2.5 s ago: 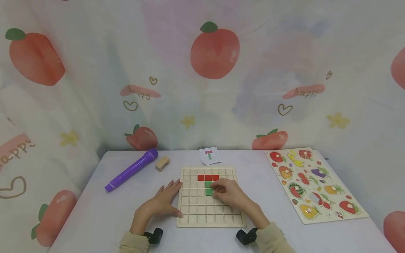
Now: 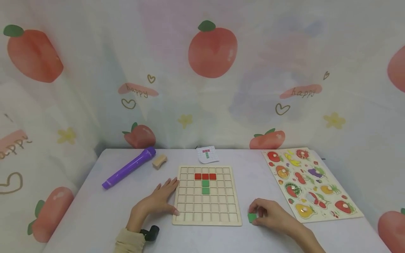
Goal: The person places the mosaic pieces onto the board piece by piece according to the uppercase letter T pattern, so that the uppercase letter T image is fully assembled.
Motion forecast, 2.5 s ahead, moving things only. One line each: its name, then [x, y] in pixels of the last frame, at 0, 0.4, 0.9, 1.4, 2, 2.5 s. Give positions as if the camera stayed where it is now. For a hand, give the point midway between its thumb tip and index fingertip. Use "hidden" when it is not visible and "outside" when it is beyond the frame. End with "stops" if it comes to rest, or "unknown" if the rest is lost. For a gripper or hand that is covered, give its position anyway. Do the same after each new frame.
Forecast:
green square mosaic tile: [252, 218] [248, 210] [235, 201] [221, 196] [209, 197] [206, 198]
right hand: [257, 216] [253, 209] [239, 197] [228, 193] [217, 195] [213, 197]

